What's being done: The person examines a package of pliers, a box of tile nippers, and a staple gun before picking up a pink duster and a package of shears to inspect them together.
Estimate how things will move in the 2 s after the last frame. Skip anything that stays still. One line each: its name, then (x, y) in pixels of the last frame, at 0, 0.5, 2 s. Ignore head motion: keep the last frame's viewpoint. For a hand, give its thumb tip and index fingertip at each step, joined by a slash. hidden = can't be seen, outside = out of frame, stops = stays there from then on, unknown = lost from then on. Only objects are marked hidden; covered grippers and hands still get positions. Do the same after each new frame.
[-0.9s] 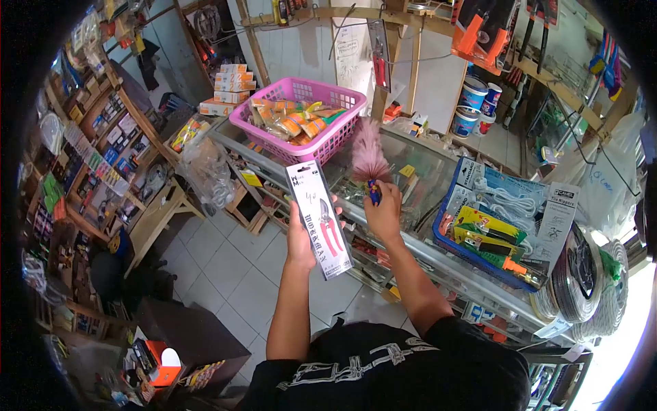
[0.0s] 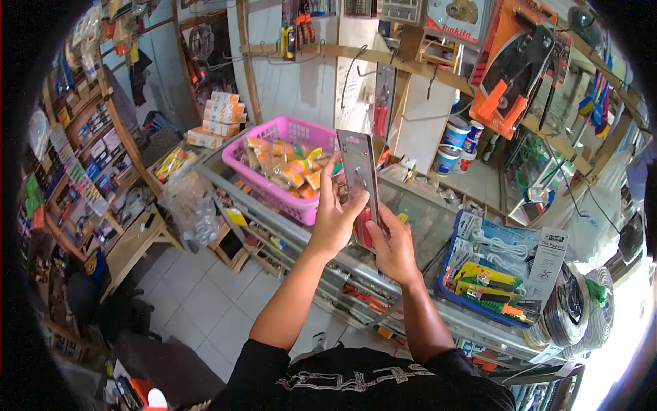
package of red-handled pruning shears: (359, 190) (352, 130) (372, 115)
left hand: (368, 194)/(339, 154) (351, 131)/(335, 90) (359, 145)/(357, 97)
right hand: (370, 225)/(369, 204) (363, 158)/(364, 142) (380, 135)/(389, 119)

